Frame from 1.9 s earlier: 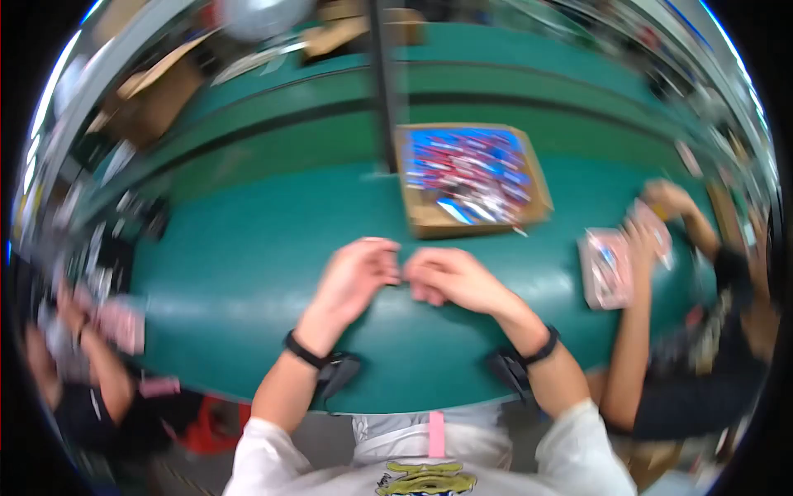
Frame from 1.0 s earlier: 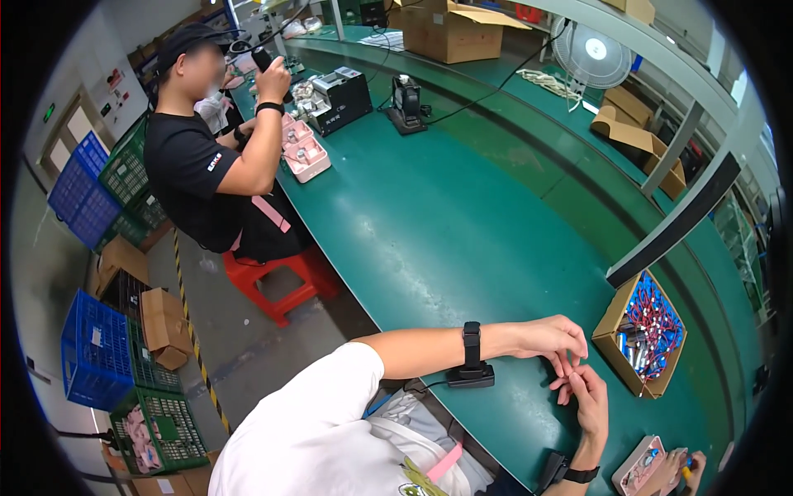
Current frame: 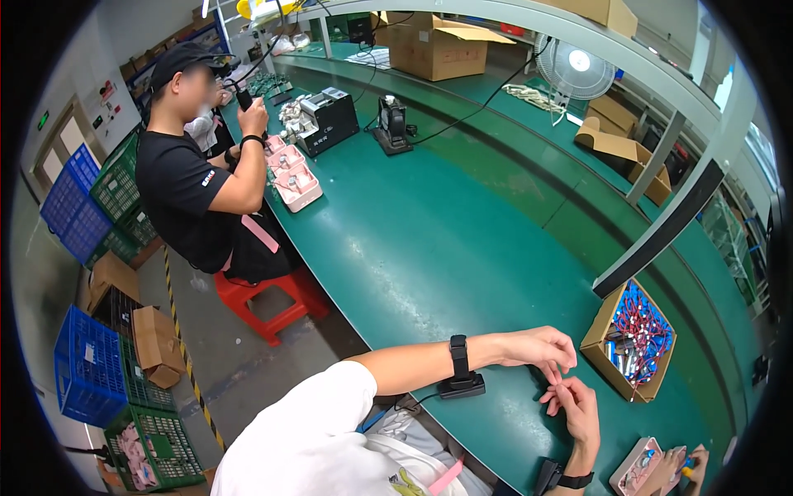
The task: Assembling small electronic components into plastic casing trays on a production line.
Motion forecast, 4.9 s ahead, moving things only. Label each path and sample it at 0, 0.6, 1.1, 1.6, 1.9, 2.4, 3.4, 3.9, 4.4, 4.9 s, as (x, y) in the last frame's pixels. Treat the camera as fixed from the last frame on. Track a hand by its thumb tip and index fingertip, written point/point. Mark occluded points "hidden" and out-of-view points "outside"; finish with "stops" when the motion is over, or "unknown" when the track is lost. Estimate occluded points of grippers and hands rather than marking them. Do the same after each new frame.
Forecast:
left hand: (572, 362)/(572, 366) (571, 364)/(570, 367) (572, 365)/(571, 368) (569, 332)/(568, 339) (527, 329)/(524, 334) (469, 329)/(470, 338) (572, 357)/(567, 366) (582, 333)/(579, 343) (580, 340)/(578, 349) (578, 339)/(575, 349)

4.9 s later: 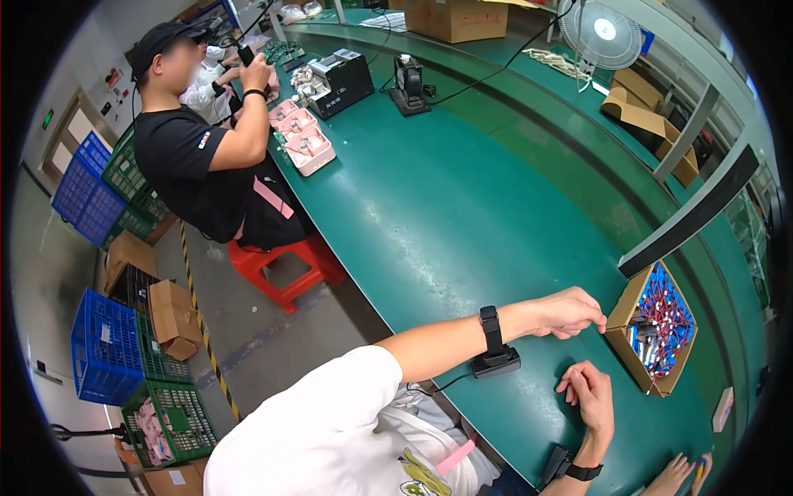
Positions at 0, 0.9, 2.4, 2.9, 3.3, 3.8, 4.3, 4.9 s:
pink casing tray with speaker and circuit board: (310, 151) (329, 176) (403, 298) (561, 443) (573, 448) (581, 450) (590, 458) (585, 448)
pink casing tray with speaker and circuit board: (296, 126) (311, 140) (391, 210) (569, 339) stops
pink casing tray with speaker and circuit board: (284, 113) (288, 122) (358, 161) (546, 259) (551, 263) stops
left hand: (601, 321)/(597, 331) (318, 156)/(308, 141) (370, 183)/(368, 182) (548, 293)/(548, 285) (552, 307)/(548, 297) (534, 401)/(542, 383) (556, 412)/(564, 397) (572, 413)/(577, 403)
right hand: (574, 370)/(566, 381) (574, 367)/(565, 376) (422, 303)/(436, 286) (565, 445)/(576, 440) (581, 447)/(588, 440) (595, 430)/(589, 427) (599, 448)/(597, 442) (581, 422)/(577, 424)

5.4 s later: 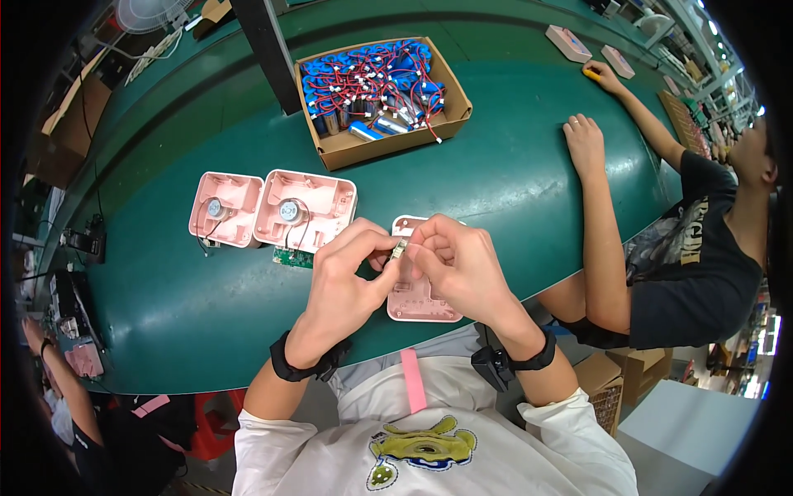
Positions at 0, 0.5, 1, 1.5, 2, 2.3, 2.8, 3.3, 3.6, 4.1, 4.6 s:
pink casing tray with speaker and circuit board: (425, 273) (428, 276) (432, 276) (432, 280) (432, 284) (426, 287) (417, 291) (416, 284) (415, 289) (431, 279) (478, 259)
blue battery with wire lead: hidden hidden (396, 123) (453, 140) (444, 234) (441, 234) (435, 234) (429, 234) (420, 233) (419, 230) (442, 231)
left hand: (399, 260)/(392, 246) (397, 259)/(391, 245) (399, 261)/(391, 244) (397, 261)/(387, 246) (401, 267)/(396, 250) (400, 262)/(396, 245) (399, 261)/(400, 244) (403, 266)/(404, 246) (400, 268)/(403, 249) (407, 276)/(401, 263) (399, 286)/(402, 282)
right hand: (414, 248)/(415, 250) (431, 220)/(428, 208) (436, 119)/(426, 106) (494, 77)/(468, 60) (463, 197)/(443, 187) (430, 241)/(433, 237) (423, 256)/(428, 255) (421, 262)/(425, 261) (419, 262)/(420, 262) (435, 327)/(456, 258) (431, 293)/(460, 226)

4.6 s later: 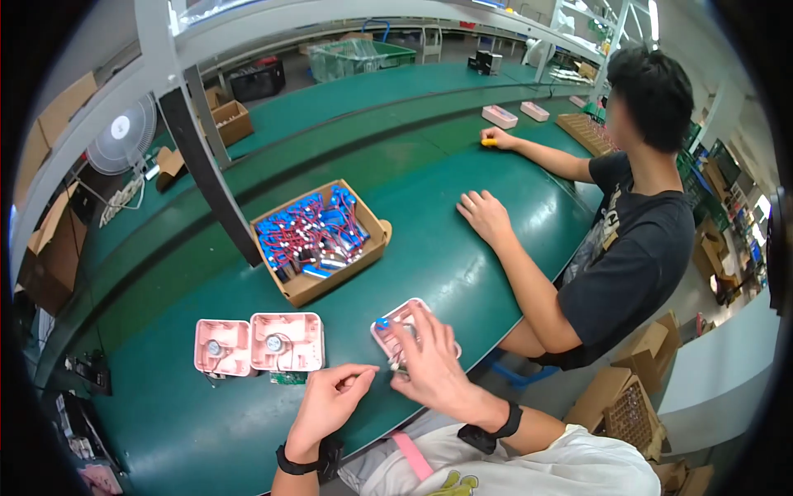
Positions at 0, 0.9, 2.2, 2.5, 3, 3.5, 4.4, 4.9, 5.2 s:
pink casing tray with speaker and circuit board: (415, 337) (467, 213) stops
pink casing tray with speaker and circuit board: (287, 342) (286, 340) (356, 351) (371, 360) (378, 360) stops
blue battery with wire lead: (383, 327) (429, 193) stops
left hand: (370, 378)/(373, 376) (264, 353)/(261, 346) (320, 356)/(308, 340) (338, 351)/(328, 339) (344, 357)/(342, 346) stops
right hand: (401, 378)/(400, 320) (347, 339)/(311, 326) (375, 296)/(368, 298) (374, 330)/(379, 327) (361, 347)/(362, 338) (361, 347)/(360, 338) (361, 345)/(364, 340) (363, 346)/(369, 344) (366, 347)/(370, 348)

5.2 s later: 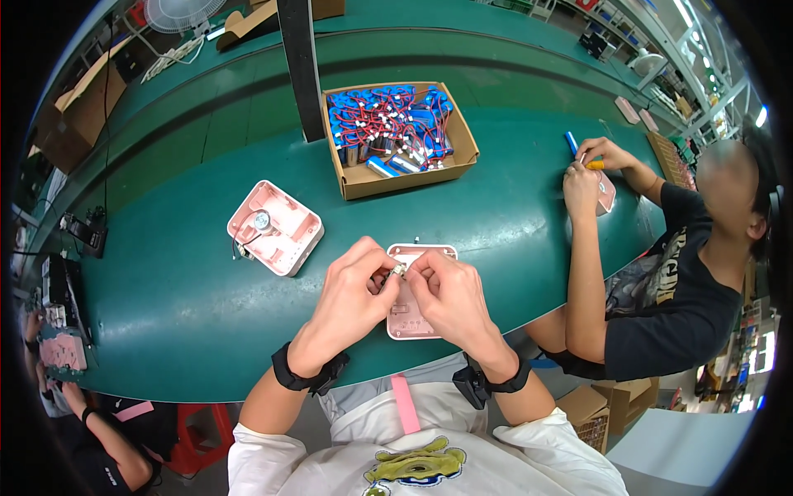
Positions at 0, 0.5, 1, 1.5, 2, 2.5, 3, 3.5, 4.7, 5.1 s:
blue battery with wire lead: hidden hidden hidden (405, 167) (420, 163) (458, 131) (468, 156) (422, 250) (411, 254) (407, 254)
right hand: (414, 273)/(417, 275) (414, 272)/(416, 274) (460, 196)/(460, 184) (443, 167)/(443, 157) (446, 117)/(437, 115) (484, 76)/(474, 74) (498, 93)/(484, 90) (464, 204)/(451, 211) (420, 276)/(421, 278) (419, 281)/(417, 282)

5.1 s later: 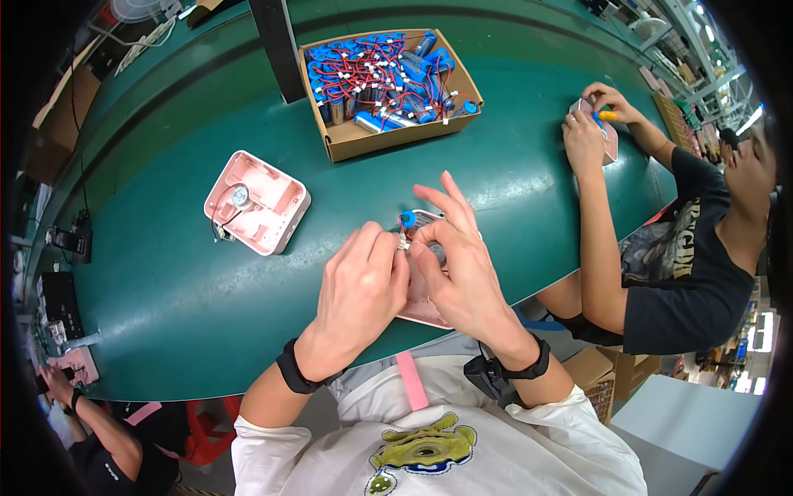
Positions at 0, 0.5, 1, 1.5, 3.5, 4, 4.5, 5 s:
pink casing tray with speaker and circuit board: (428, 273) (430, 272) (441, 262) (452, 254) (473, 260) (493, 218) (517, 152) (541, 152)
pink casing tray with speaker and circuit board: (256, 202) (256, 202) (256, 202) (256, 202) (256, 202) (252, 206) (258, 204) (342, 274)
blue battery with wire lead: (408, 221) (403, 226) (417, 238) (431, 218) (478, 287) (487, 236) (518, 152) (536, 151)
left hand: (399, 257)/(394, 251) (395, 256)/(386, 246) (399, 261)/(395, 257) (401, 252)/(411, 223) (448, 301)/(465, 276) (271, 224)/(268, 201) (229, 213)/(223, 199) (310, 241)/(311, 218)
right hand: (423, 250)/(420, 253) (415, 252)/(411, 235) (417, 306)/(452, 232) (446, 281)/(449, 241) (497, 307)/(503, 255) (475, 264)/(505, 197) (514, 176)/(547, 132) (370, 260)/(366, 246)

